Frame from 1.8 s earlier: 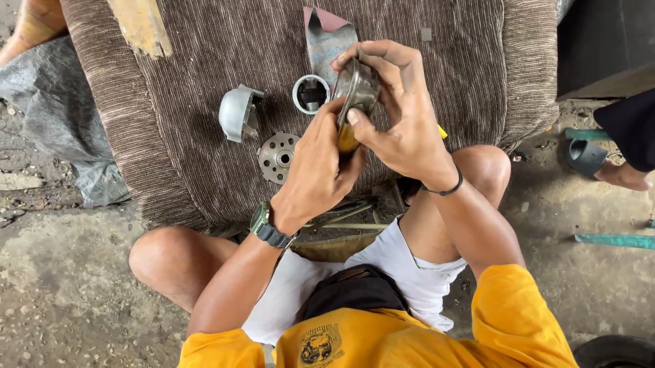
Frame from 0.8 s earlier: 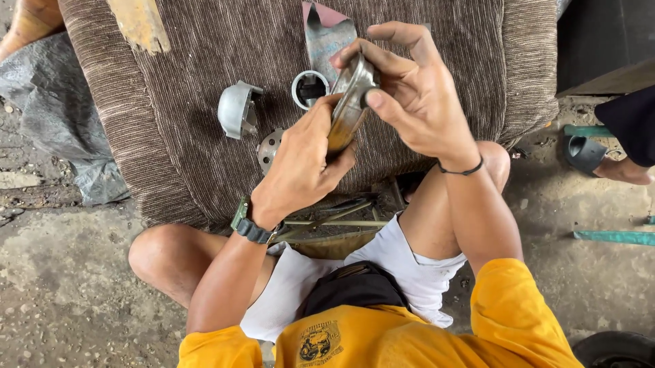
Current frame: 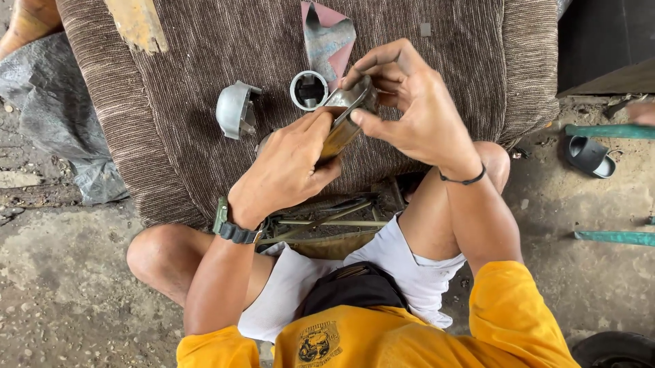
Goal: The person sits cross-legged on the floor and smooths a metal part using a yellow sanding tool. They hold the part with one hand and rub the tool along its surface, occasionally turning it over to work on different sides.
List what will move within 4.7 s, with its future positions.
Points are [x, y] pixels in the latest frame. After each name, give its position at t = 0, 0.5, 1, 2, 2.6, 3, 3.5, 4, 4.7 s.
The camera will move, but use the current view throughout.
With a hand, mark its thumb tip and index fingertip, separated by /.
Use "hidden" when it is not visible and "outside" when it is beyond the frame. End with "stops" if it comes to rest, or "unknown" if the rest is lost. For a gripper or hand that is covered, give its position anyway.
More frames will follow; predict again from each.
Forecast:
round steel clutch bell: [345, 118] [344, 123] [342, 123] [343, 115] [343, 115] [333, 134] [328, 133] [323, 140] [326, 151]
left hand: [334, 160]/[329, 125] [329, 164]/[323, 141] [331, 164]/[322, 139] [330, 161]/[324, 132] [328, 164]/[327, 127] [330, 159]/[308, 148] [333, 152]/[302, 137] [328, 160]/[293, 151] [329, 170]/[299, 158]
right hand: [357, 122]/[363, 68] [362, 115]/[376, 44] [353, 108]/[373, 27] [355, 106]/[401, 14] [346, 112]/[387, 18] [363, 117]/[356, 87] [353, 125]/[360, 99] [359, 125]/[359, 99] [343, 139]/[351, 113]

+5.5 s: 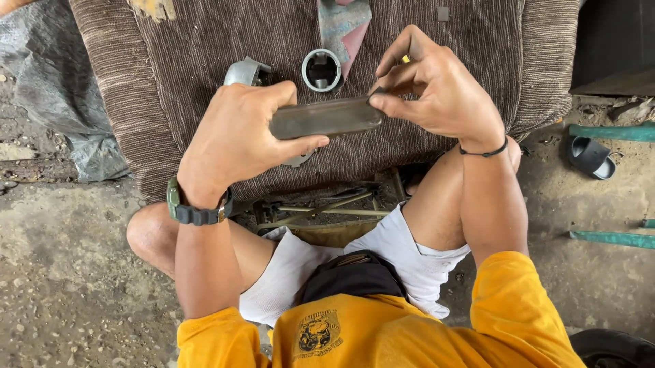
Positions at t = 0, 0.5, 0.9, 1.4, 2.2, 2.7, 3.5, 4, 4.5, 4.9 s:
round steel clutch bell: [325, 118] [334, 125] [335, 124] [335, 116] [326, 122] [329, 110] [336, 94] [337, 101] [335, 101] [331, 102]
small dark sandpaper scrap: [376, 93] [350, 107] [347, 106] [365, 92] [332, 109] [353, 89] [379, 67] [374, 73] [356, 81] [345, 87]
left hand: [322, 140]/[278, 126] [336, 144]/[297, 131] [335, 144]/[298, 130] [330, 139]/[290, 130] [337, 140]/[299, 126] [326, 133]/[287, 123] [333, 119]/[297, 109] [331, 125]/[304, 107] [339, 117]/[301, 111] [339, 115]/[307, 107]
right hand: [376, 101]/[384, 96] [343, 113]/[363, 85] [337, 110]/[367, 85] [357, 94]/[394, 72] [332, 109]/[345, 102] [352, 90]/[368, 80] [384, 70]/[389, 62] [379, 76]/[384, 70] [355, 83]/[356, 77] [346, 87]/[349, 82]

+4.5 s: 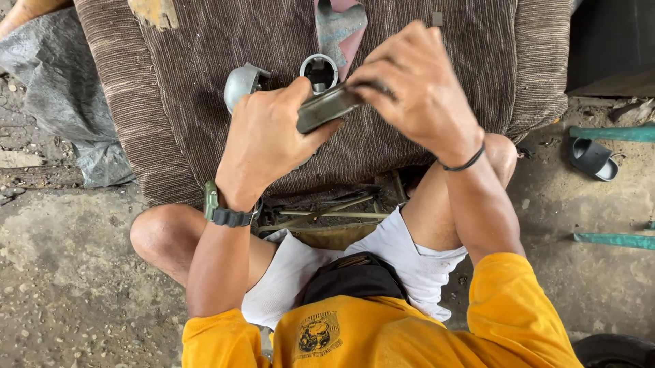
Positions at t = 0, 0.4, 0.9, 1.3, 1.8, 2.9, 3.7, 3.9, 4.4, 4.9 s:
round steel clutch bell: [333, 104] [329, 106] [336, 98] [328, 104] [340, 88] [338, 101] [356, 102] [353, 111] [347, 120] [351, 115]
small dark sandpaper scrap: [353, 85] [342, 91] [357, 75] [340, 89] [379, 64] [355, 74] hidden hidden hidden hidden
left hand: [337, 120]/[300, 114] [337, 118]/[306, 110] [334, 119]/[304, 108] [336, 117]/[305, 109] [336, 115]/[304, 110] [338, 122]/[310, 117] [358, 119]/[333, 114] [354, 128]/[330, 128] stops
right hand: [352, 87]/[353, 81] [344, 91]/[346, 86] [357, 71]/[363, 69] [338, 87]/[342, 82] [383, 70]/[377, 61] [362, 78]/[361, 67] [374, 84]/[375, 78] [370, 92]/[372, 85] [354, 99]/[356, 98] [365, 84]/[367, 85]

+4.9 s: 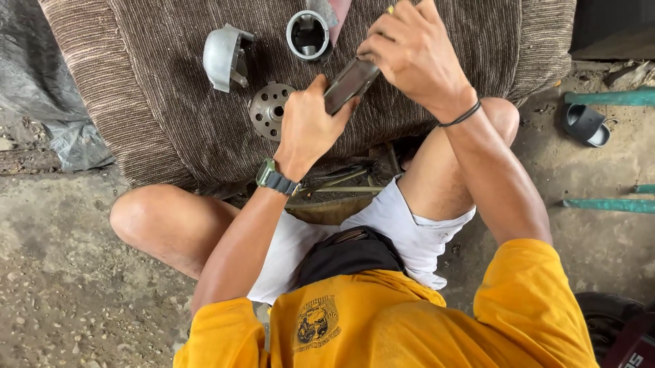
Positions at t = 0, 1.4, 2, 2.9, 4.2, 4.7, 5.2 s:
round steel clutch bell: [350, 84] [359, 75] [359, 77] [359, 71] [364, 67] stops
right hand: [366, 48]/[368, 49] [377, 51]/[385, 34] [372, 50]/[379, 48] [365, 67]/[366, 55] [351, 92]/[342, 73] [351, 91]/[339, 70] [353, 83]/[342, 62]

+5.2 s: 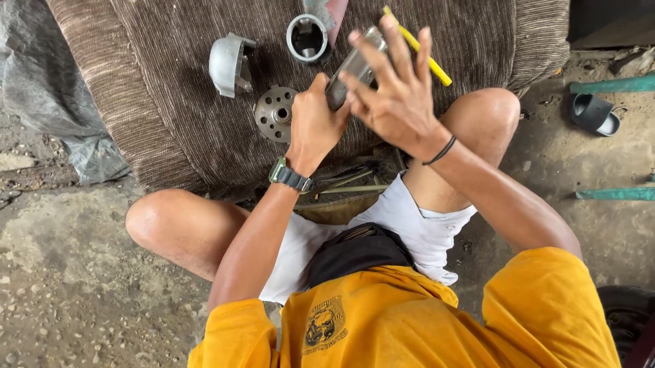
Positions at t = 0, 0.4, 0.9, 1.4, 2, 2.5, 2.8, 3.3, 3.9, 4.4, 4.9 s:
right hand: [346, 84]/[334, 65] [352, 72]/[346, 59] [349, 77]/[341, 61] [344, 91]/[338, 66] [349, 85]/[334, 68] [350, 89]/[338, 75] [359, 72]/[352, 65] [355, 84]/[347, 76] [361, 70]/[345, 50] [356, 86]/[360, 78] [356, 80]/[354, 69]

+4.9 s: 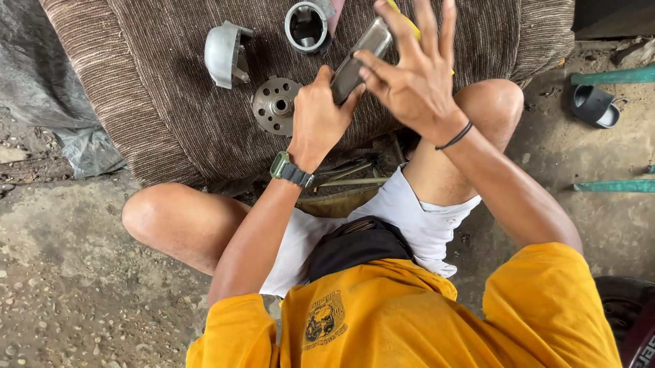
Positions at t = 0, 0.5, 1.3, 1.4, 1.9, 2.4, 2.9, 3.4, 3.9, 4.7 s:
round steel clutch bell: [361, 59] [359, 56] [359, 57] [360, 55] [359, 52] [356, 51] [350, 63] stops
left hand: [356, 92]/[337, 89] [358, 86]/[334, 87] [354, 90]/[335, 84] [349, 93]/[331, 85] [348, 90]/[330, 83] [353, 82]/[333, 82] [345, 97]/[333, 84] stops
right hand: [357, 63]/[356, 51] [359, 55]/[356, 41] [359, 61]/[353, 48] [348, 84]/[341, 65] [349, 82]/[340, 63] [339, 93]/[330, 74] [350, 71]/[341, 58] [345, 70]/[338, 61] [352, 62]/[347, 50] [361, 46]/[356, 36]

